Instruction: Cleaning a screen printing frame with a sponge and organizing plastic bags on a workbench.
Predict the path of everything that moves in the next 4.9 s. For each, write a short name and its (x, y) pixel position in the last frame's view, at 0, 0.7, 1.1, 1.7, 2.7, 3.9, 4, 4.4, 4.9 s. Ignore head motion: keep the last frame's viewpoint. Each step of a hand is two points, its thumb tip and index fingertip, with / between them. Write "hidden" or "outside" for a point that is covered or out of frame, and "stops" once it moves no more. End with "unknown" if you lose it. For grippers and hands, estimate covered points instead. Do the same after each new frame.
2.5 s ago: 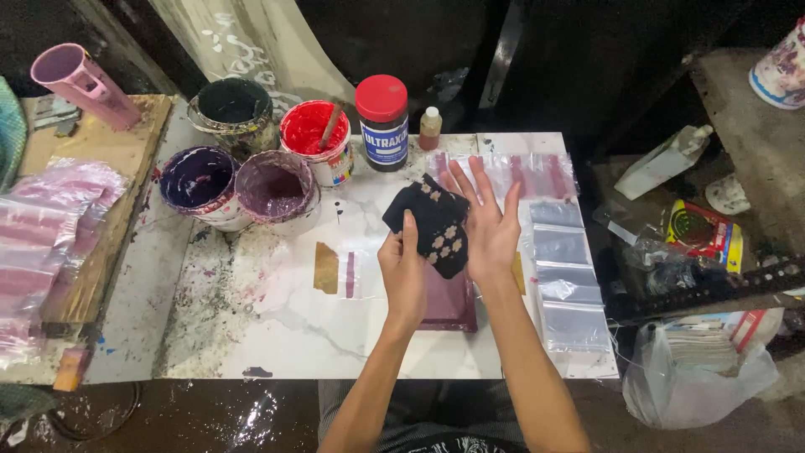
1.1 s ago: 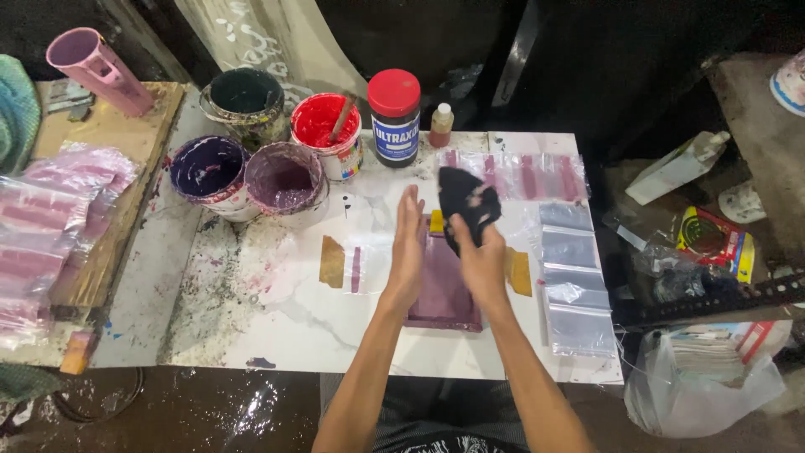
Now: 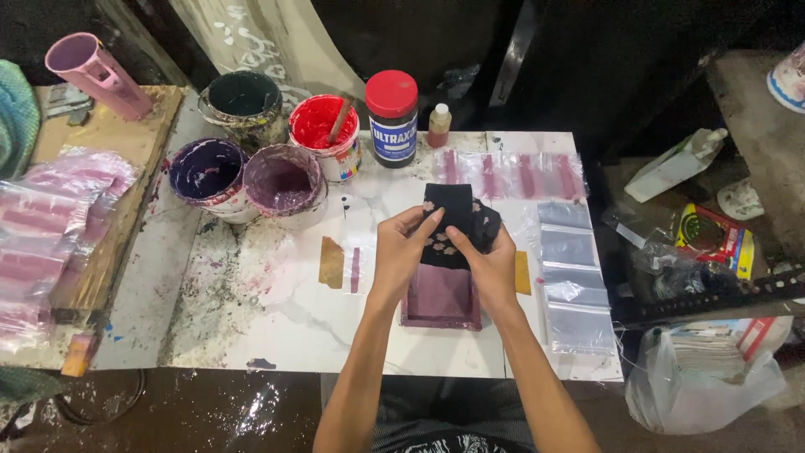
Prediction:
black floral cloth: (454, 224) (459, 227) (456, 226) (462, 213) (453, 233) (444, 235) stops
left hand: (439, 213)/(440, 207) (468, 230)/(450, 207) (428, 208)/(431, 197) (460, 224)/(457, 209) (437, 203)/(432, 200) (385, 181)/(391, 181) (405, 188)/(410, 185) (403, 191)/(413, 194) (394, 182)/(418, 189)
right hand: (448, 228)/(463, 213) (471, 219)/(464, 209) (472, 215)/(466, 204) (468, 232)/(458, 221) (456, 228)/(468, 199) (459, 227)/(444, 215) (455, 225)/(443, 210) (452, 229)/(437, 221) (455, 228)/(449, 209)

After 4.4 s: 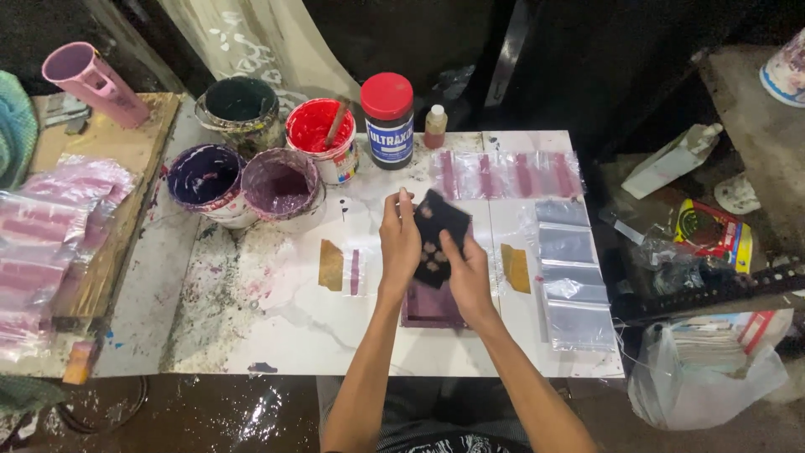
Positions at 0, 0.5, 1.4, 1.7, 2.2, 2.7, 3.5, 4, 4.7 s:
black floral cloth: (439, 235) (442, 234) (442, 215) (443, 230) (355, 193) (376, 196) stops
yellow sponge squeegee: hidden hidden hidden hidden (441, 222) (441, 222) (439, 225) (436, 236) (432, 275)
left hand: (399, 193)/(410, 196) (390, 184)/(415, 191) (441, 216)/(438, 215) (440, 218)/(435, 213) (381, 189)/(377, 171) (385, 220)/(393, 206) (387, 212)/(396, 196) (433, 327)/(428, 226) (420, 329)/(418, 231)
right hand: (449, 230)/(434, 222) (452, 229)/(446, 209) (470, 203)/(469, 196) (480, 200)/(480, 193) (493, 204)/(494, 192) (463, 215)/(455, 208) (443, 227)/(439, 221) (442, 239)/(436, 237) (441, 278)/(431, 281)

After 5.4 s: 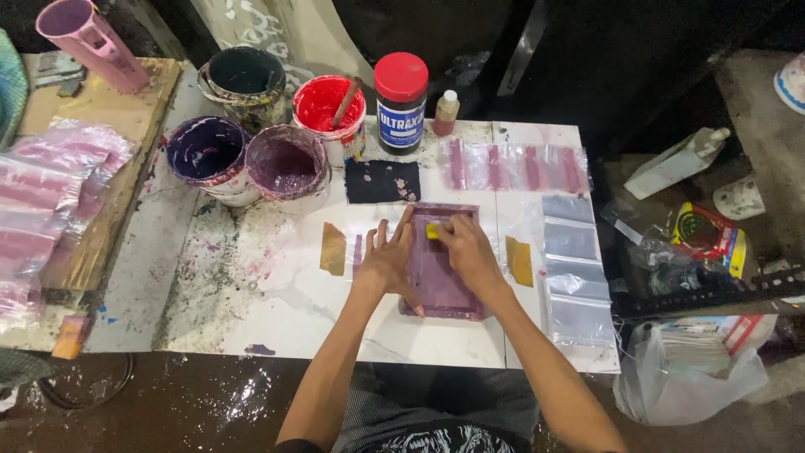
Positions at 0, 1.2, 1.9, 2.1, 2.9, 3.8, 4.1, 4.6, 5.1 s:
yellow sponge squeegee: (434, 232) (439, 225) (442, 266) (437, 223) (440, 232) (436, 228) (437, 269) (440, 227) (436, 300)
right hand: (443, 236)/(435, 237) (449, 226)/(443, 231) (451, 270)/(443, 273) (444, 225)/(439, 227) (449, 234)/(441, 238) (444, 228)/(439, 234) (449, 271)/(440, 277) (449, 227)/(445, 233) (451, 301)/(435, 301)

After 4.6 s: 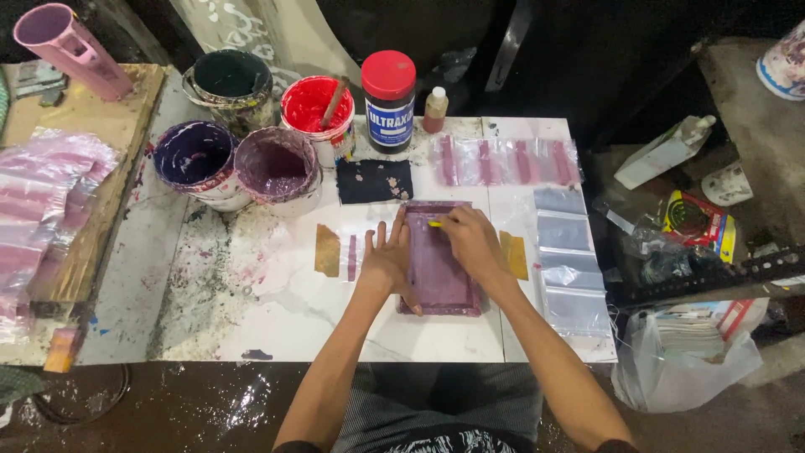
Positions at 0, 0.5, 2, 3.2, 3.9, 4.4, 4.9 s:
yellow sponge squeegee: (435, 224) (434, 297) (439, 206) stops
left hand: (415, 316)/(406, 233) (416, 316)/(405, 233) (370, 261)/(382, 254) stops
right hand: (443, 224)/(440, 231) (448, 298)/(432, 298) (466, 254)/(471, 233) (466, 259)/(475, 241) stops

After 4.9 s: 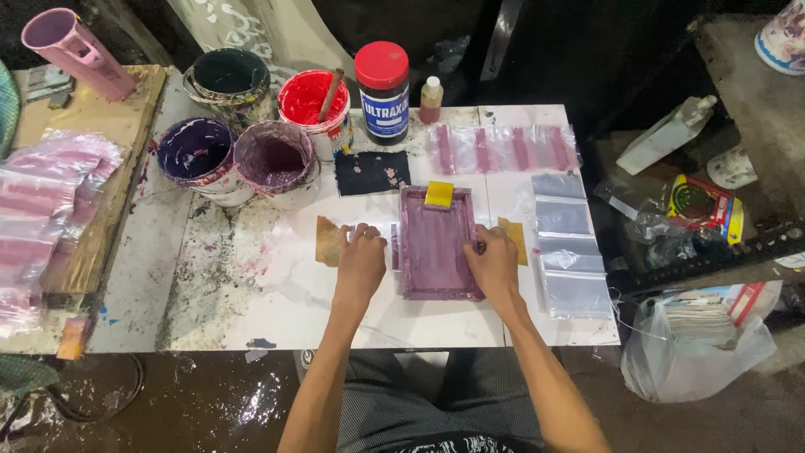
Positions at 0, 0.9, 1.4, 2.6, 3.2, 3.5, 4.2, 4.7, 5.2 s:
purple screen printing frame: (440, 243) (482, 237) (479, 242) stops
yellow sponge squeegee: (439, 194) (439, 194) (439, 194) (439, 194) (439, 194) (439, 194) (439, 194) (477, 197) (473, 208)
left hand: (372, 254)/(383, 249) (371, 251)/(381, 246) (370, 252)/(380, 245) (369, 253)/(379, 246) (368, 250)/(379, 241) (371, 246)/(381, 237) (468, 291)/(447, 228) (462, 305)/(448, 230) (462, 304)/(447, 232)
right hand: (470, 248)/(476, 230) (514, 241)/(518, 226) (511, 244)/(514, 232) (512, 244)/(514, 232) (509, 247)/(514, 232) (508, 248)/(513, 231) (498, 202)/(495, 184) (480, 197)/(478, 189) (478, 205)/(474, 204)

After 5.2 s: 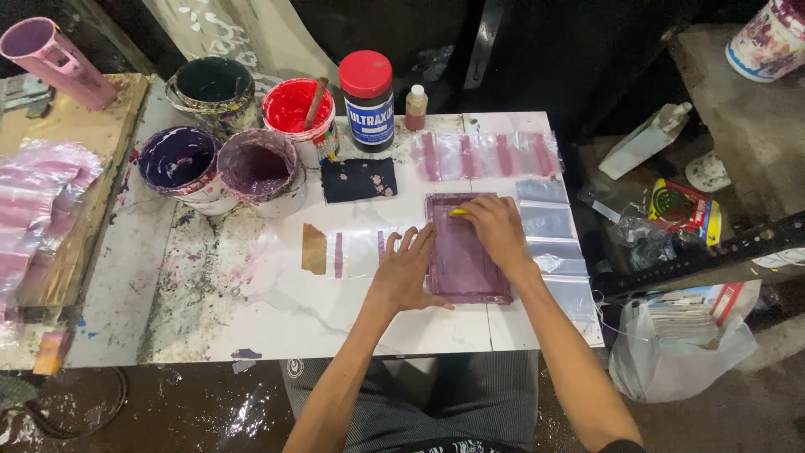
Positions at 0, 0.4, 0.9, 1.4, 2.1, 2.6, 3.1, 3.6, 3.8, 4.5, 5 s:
yellow sponge squeegee: (459, 213) (460, 243) (464, 218) (462, 248) (461, 230) (467, 231) (471, 239) (475, 245) (467, 211) (465, 265) (456, 210)
right hand: (464, 210)/(460, 209) (472, 248)/(465, 252) (473, 223)/(469, 226) (475, 252)/(471, 259) (471, 231)/(468, 236) (483, 235)/(477, 241) (487, 245)/(479, 250) (489, 252)/(481, 256) (478, 214)/(477, 220) (486, 266)/(484, 281) (466, 210)/(462, 217)

